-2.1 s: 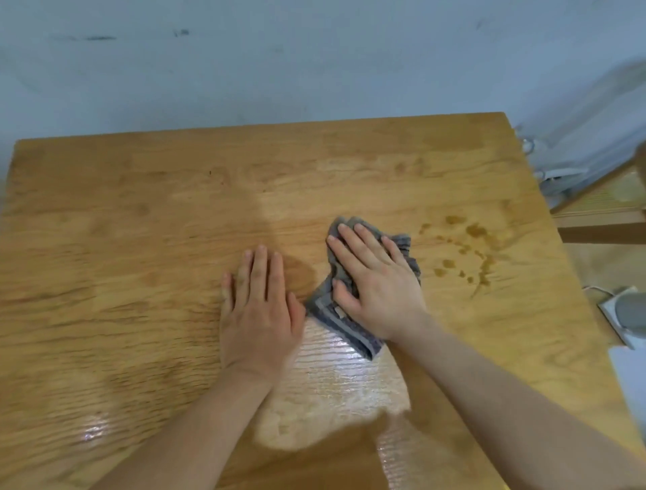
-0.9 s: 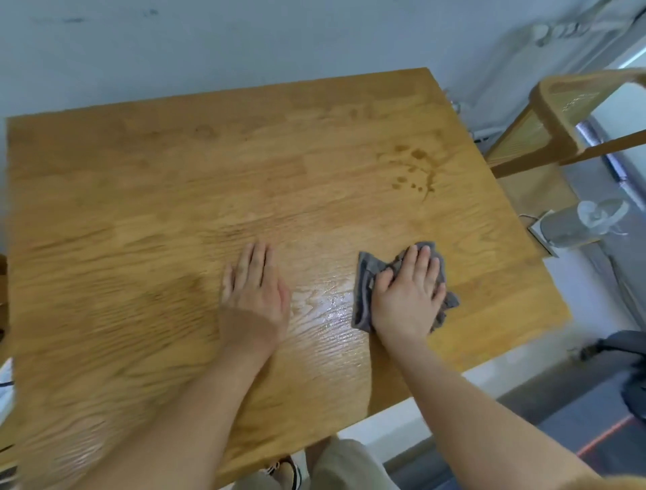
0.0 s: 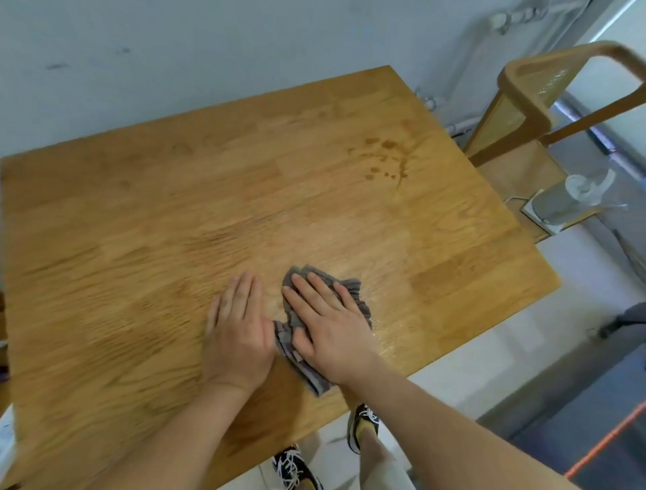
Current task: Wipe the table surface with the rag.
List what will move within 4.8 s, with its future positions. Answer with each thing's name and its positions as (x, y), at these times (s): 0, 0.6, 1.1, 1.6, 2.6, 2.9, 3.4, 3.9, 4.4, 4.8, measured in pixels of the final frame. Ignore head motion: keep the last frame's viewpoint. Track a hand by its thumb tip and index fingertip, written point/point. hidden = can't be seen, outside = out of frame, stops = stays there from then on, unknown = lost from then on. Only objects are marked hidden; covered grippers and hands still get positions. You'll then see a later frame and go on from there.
gray striped rag: (321, 323) (345, 292) (428, 238) (450, 225) (468, 226) (394, 251) (383, 244) (380, 229) (367, 216) (437, 187)
left hand: (261, 315)/(255, 281) (294, 289)/(266, 252) (342, 237)/(324, 206) (340, 235)/(323, 210) (335, 239)/(321, 214) stops
right hand: (297, 324)/(292, 287) (328, 291)/(323, 259) (413, 225)/(428, 201) (439, 210)/(452, 189) (458, 211)/(468, 192) (379, 251)/(371, 220) (366, 244)/(360, 212) (367, 226)/(362, 196) (350, 211)/(349, 180) (425, 175)/(436, 153)

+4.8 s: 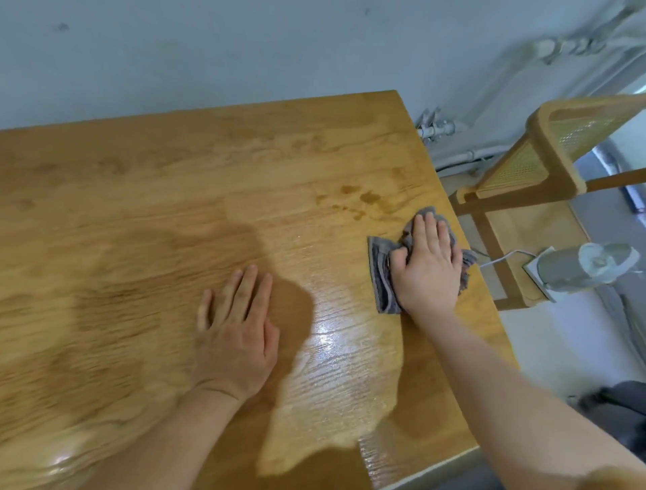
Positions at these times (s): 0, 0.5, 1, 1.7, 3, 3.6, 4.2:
gray striped rag: (418, 261) (428, 247) (399, 280) (409, 225) (367, 244) (351, 202) (334, 180)
left hand: (267, 319)/(264, 280) (270, 321)/(265, 281) (299, 250)/(293, 219) (289, 252)/(285, 222) (285, 254)/(280, 223) stops
right hand: (406, 246)/(426, 218) (413, 236)/(427, 206) (381, 277)/(371, 237) (393, 217)/(408, 188) (354, 238)/(356, 206) (336, 189)/(341, 159) (316, 171)/(320, 142)

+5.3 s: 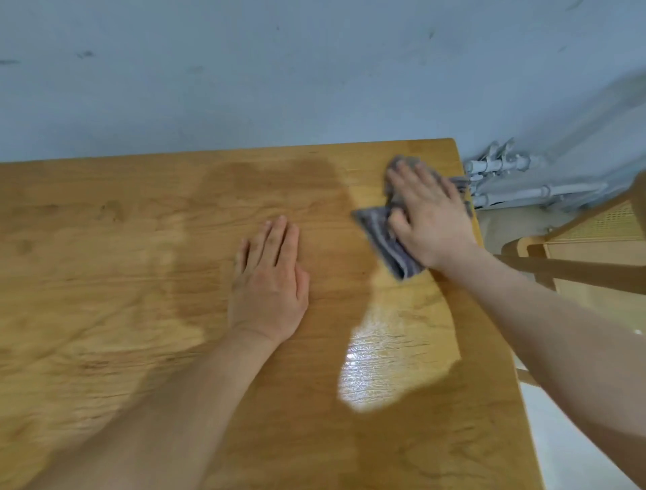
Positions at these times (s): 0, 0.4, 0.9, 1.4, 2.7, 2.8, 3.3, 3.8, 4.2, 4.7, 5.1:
gray striped rag: (409, 216) (300, 183) (406, 200) (411, 238) (425, 175) (418, 160) (454, 303) (442, 247) (419, 173) (490, 385) (443, 230)
left hand: (297, 262)/(290, 227) (296, 263)/(287, 232) (298, 261)/(291, 225) (366, 260)/(347, 219) (366, 258)/(349, 215) (365, 250)/(348, 207) (371, 266)/(359, 222) (440, 296)/(424, 250) (433, 291)/(421, 245) (432, 295)/(421, 250) (431, 289)/(421, 242)
right hand: (391, 211)/(388, 173) (278, 180)/(275, 149) (386, 188)/(409, 160) (394, 225)/(409, 190) (441, 148)/(456, 156) (439, 133)/(452, 145) (475, 280)/(485, 299) (469, 222)/(469, 233) (427, 147)/(450, 157) (503, 358)/(498, 371) (460, 203)/(462, 220)

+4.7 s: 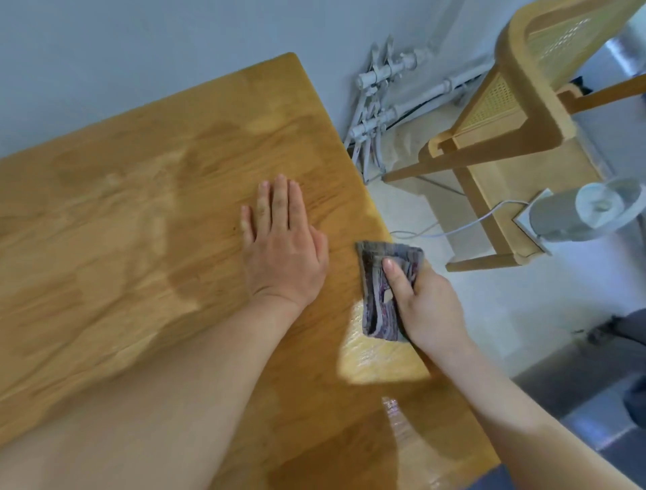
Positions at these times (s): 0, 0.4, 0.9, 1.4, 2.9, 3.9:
gray striped rag: (389, 288) (314, 155) (415, 361) (456, 438) outside outside
left hand: (309, 225)/(288, 183) (307, 219)/(285, 175) (307, 225)/(288, 182) (359, 332)/(352, 281) outside outside
right hand: (389, 259)/(398, 272) (314, 120)/(332, 138) (424, 335)/(426, 330) (467, 409)/(465, 413) outside outside

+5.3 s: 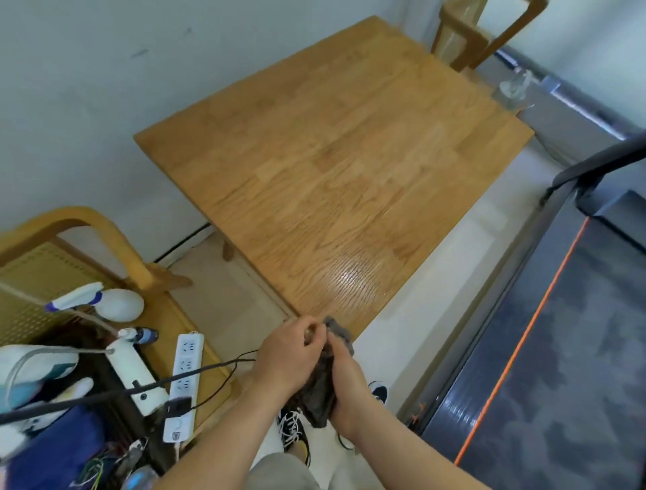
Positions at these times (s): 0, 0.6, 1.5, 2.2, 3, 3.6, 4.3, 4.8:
gray striped rag: (321, 374) (307, 300) (291, 273) (310, 289) (155, 137) (213, 167) (246, 150) (180, 129)
left hand: (323, 324)/(321, 324) (277, 312)/(272, 316) (282, 263)/(268, 275) (301, 279)/(280, 295) (139, 131)/(137, 150) (240, 163)/(211, 153) (219, 157)/(196, 150) (213, 146)/(180, 138)
right hand: (322, 332)/(302, 347) (325, 272)/(316, 245) (304, 222)/(288, 201) (308, 223)/(292, 203) (303, 216)/(291, 202) (306, 226)/(292, 208) (236, 165)/(218, 150) (152, 126)/(156, 128)

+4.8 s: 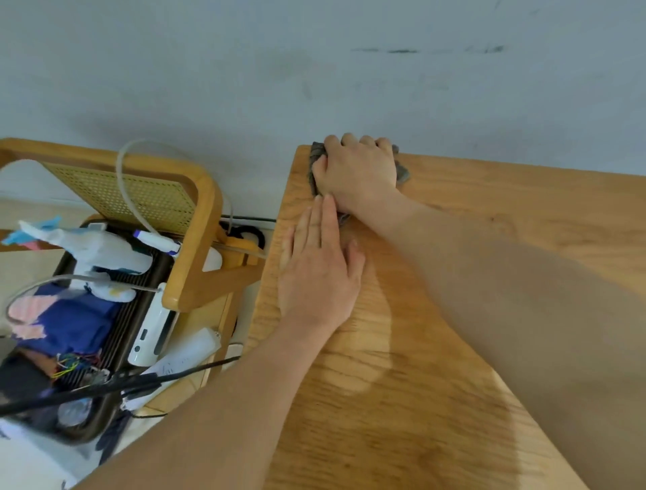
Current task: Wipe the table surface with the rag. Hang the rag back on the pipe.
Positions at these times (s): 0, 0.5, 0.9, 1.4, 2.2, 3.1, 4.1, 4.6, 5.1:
gray striped rag: (355, 174) (573, 198) (552, 233) (645, 243) outside outside outside outside outside
left hand: (350, 240)/(326, 198) (356, 245)/(343, 211) (349, 245)/(340, 212) (554, 295)/(519, 241) (578, 314)/(532, 260) (619, 304)/(573, 251) outside outside outside
right hand: (322, 155)/(335, 154) (553, 169)/(551, 183) (516, 230)/(522, 191) (602, 233)/(604, 191) outside outside outside outside outside

